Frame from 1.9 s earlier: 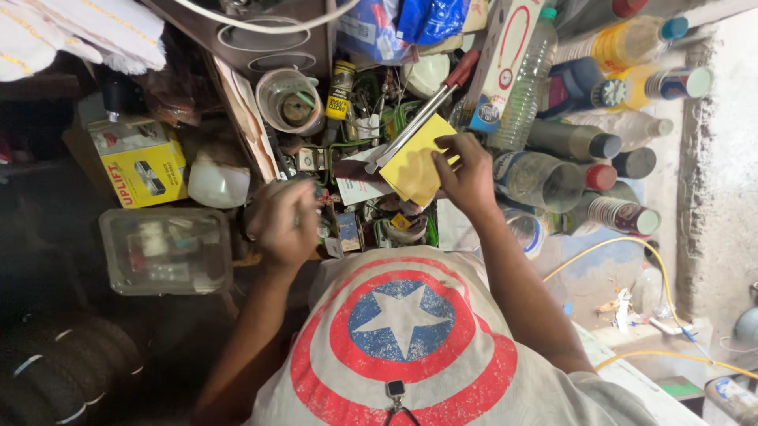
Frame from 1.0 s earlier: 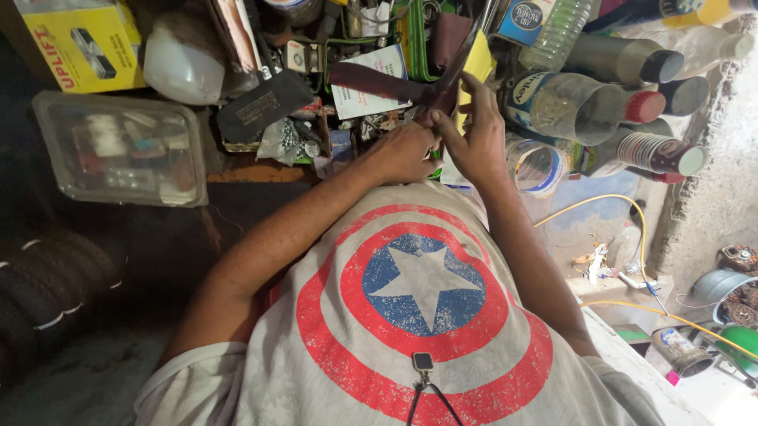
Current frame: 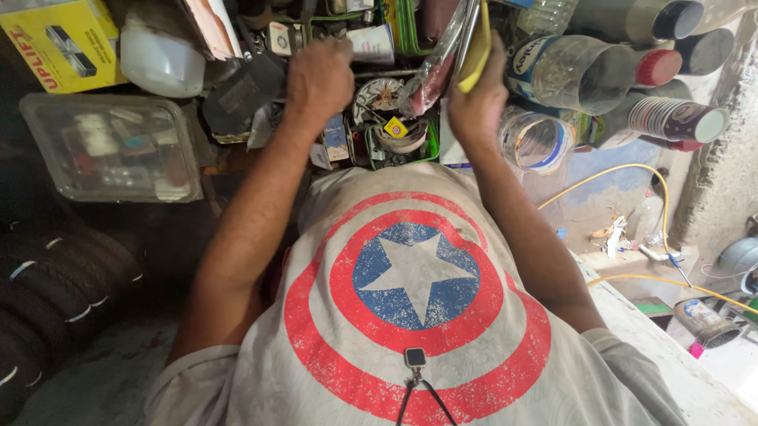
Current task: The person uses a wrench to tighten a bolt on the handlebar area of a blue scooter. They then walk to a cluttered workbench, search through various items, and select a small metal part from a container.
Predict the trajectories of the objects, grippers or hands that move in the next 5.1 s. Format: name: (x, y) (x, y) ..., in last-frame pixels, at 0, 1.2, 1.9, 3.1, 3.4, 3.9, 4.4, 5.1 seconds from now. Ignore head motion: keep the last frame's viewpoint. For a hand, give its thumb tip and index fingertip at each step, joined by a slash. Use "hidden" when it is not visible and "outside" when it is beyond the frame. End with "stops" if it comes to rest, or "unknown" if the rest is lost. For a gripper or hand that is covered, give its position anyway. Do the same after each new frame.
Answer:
yellow paper sheet: (476, 50) (448, 65) (345, 48) (307, 23) stops
long red-handled screwdrivers: (464, 30) (458, 81) (366, 70) (327, 53) (331, 80) (325, 56) (320, 41) (320, 41)
red tool in clear plastic sleeve: (436, 65) (429, 107) (421, 75) (366, 58) (462, 3) stops
white printed card: (367, 45) (343, 64) hidden hidden hidden hidden hidden hidden
white paper note: (451, 140) (451, 140) (451, 140) (446, 113) (407, 139) (355, 61) stops
left hand: (337, 64)/(342, 54) (420, 132)/(415, 104) (386, 111)/(388, 91) (372, 115)/(366, 104) (387, 161)/(395, 119) (328, 103)/(322, 69) (349, 109)/(352, 100) (443, 98)/(448, 96)
right hand: (454, 78)/(495, 31) (436, 83)/(435, 98) (374, 169)/(389, 151) (445, 136)/(474, 97) (418, 154)/(428, 125) (438, 99)/(460, 72) (378, 129)/(374, 107) (440, 157)/(445, 154)

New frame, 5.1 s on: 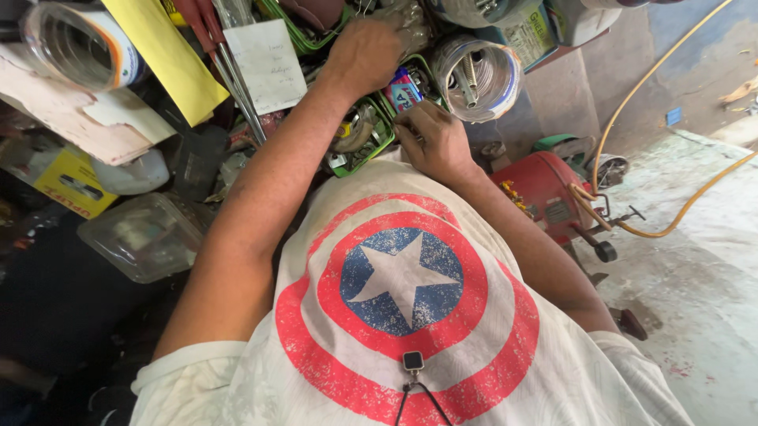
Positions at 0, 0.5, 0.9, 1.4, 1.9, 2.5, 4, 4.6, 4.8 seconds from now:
left hand: (393, 51)/(398, 44) (381, 65)/(384, 58) (402, 54)/(412, 38) (393, 66)/(409, 34) (387, 63)/(407, 33) (392, 63)/(410, 39) (395, 51)/(394, 48) (385, 56)/(388, 52) (392, 51)/(390, 48)

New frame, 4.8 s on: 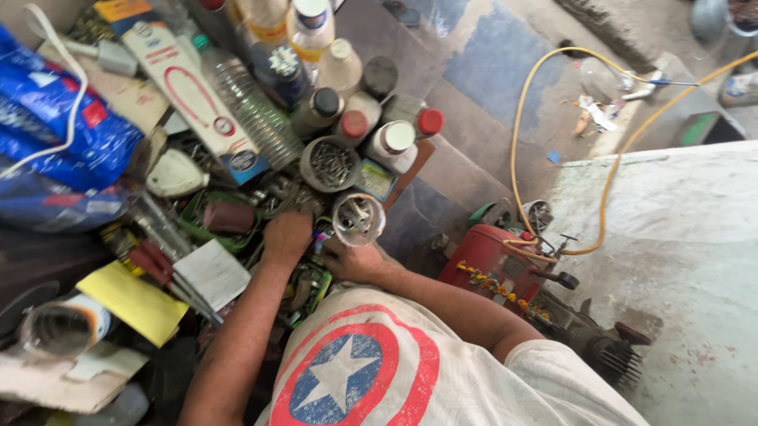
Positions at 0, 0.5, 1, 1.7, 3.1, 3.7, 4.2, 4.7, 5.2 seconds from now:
left hand: (304, 217)/(302, 215) (303, 221)/(302, 221) (301, 224)/(302, 221) (300, 231)/(301, 221) (303, 233)/(298, 222) (295, 225)/(299, 218) (290, 223)/(296, 220) (293, 217)/(288, 210) (265, 224)/(275, 221)
right hand: (325, 260)/(326, 253) (328, 261)/(328, 254) (329, 259)/(329, 253) (327, 256)/(329, 246) (325, 257)/(326, 252) (324, 256)/(325, 250) (323, 256)/(323, 250) (320, 254)/(321, 250) (300, 249)/(297, 255)

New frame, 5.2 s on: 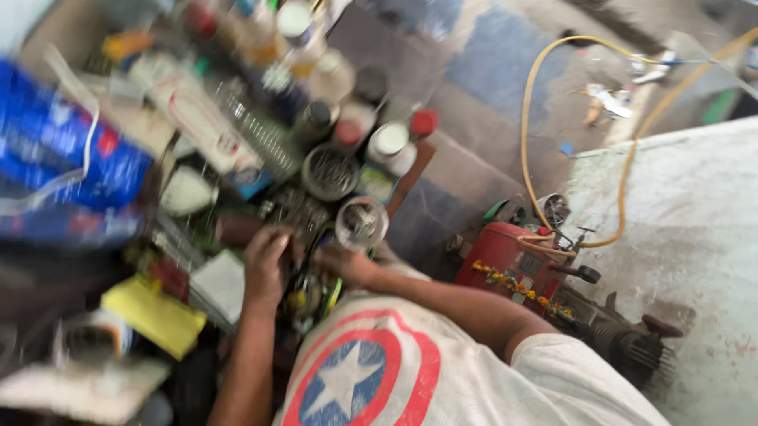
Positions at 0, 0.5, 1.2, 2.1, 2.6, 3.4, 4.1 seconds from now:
left hand: (281, 236)/(291, 232) (255, 271)/(267, 262) (295, 229)/(297, 230) (301, 227)/(297, 208) (299, 231)/(300, 217) (293, 226)/(296, 223) (291, 224)/(293, 218)
right hand: (317, 259)/(314, 264) (310, 233)/(285, 251) (333, 262)/(324, 275) (342, 251)/(333, 262) stops

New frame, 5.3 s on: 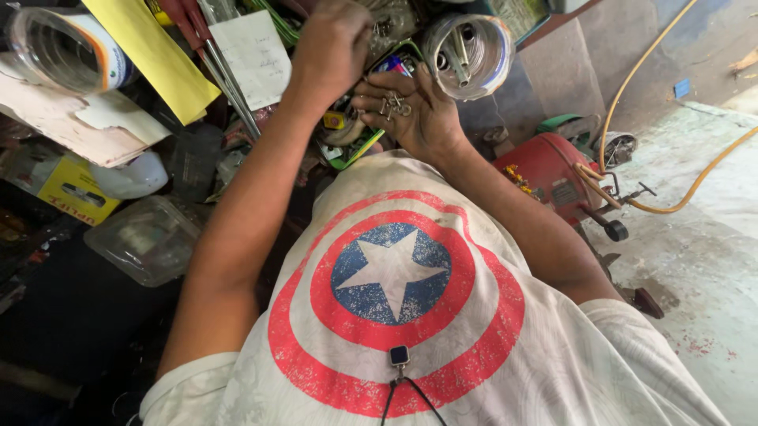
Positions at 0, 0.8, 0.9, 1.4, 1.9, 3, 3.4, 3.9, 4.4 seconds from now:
handful of small metal screws: (394, 105) (410, 109) (409, 109) (414, 112) (399, 104) (329, 157) (337, 165) (349, 137) (357, 113)
left hand: (368, 31)/(368, 23) (383, 38)/(391, 18) (379, 38)/(386, 27) (377, 32)/(378, 28) (396, 86)/(392, 72) (314, 154)/(304, 135) (325, 160)/(320, 147) (330, 126)/(319, 127) (337, 121)/(322, 126)
right hand: (426, 64)/(375, 80) (428, 78)/(392, 89) (425, 77)/(391, 89) (424, 86)/(398, 91) (410, 69)/(388, 78) (339, 139)/(314, 137) (352, 124)/(319, 142) (365, 83)/(325, 116) (376, 41)/(325, 96)

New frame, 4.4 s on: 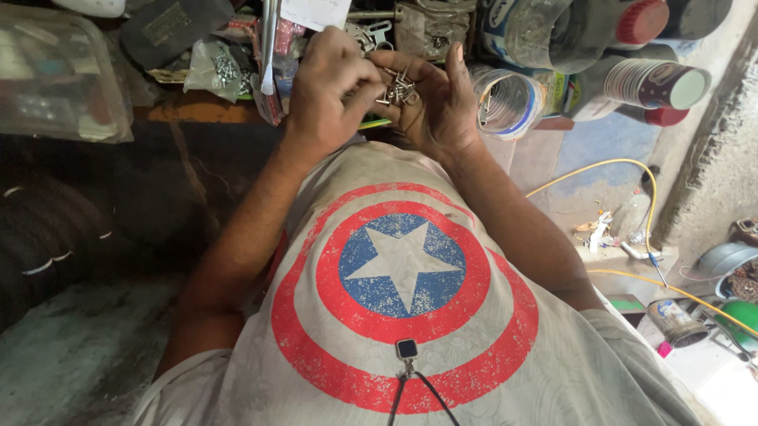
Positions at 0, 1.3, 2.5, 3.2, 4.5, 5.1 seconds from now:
handful of small metal screws: (400, 90) (416, 103) (426, 91) (436, 80) (440, 74) (410, 87)
left hand: (381, 84)/(369, 78) (407, 85)/(405, 72) (349, 58)/(338, 41) (399, 72)/(394, 75) (375, 61)/(374, 52) (394, 82)/(391, 67)
right hand: (465, 41)/(377, 55) (474, 49)/(386, 68) (502, 39)/(397, 50) (513, 42)/(411, 39) (518, 36)/(417, 33) (484, 39)/(387, 45)

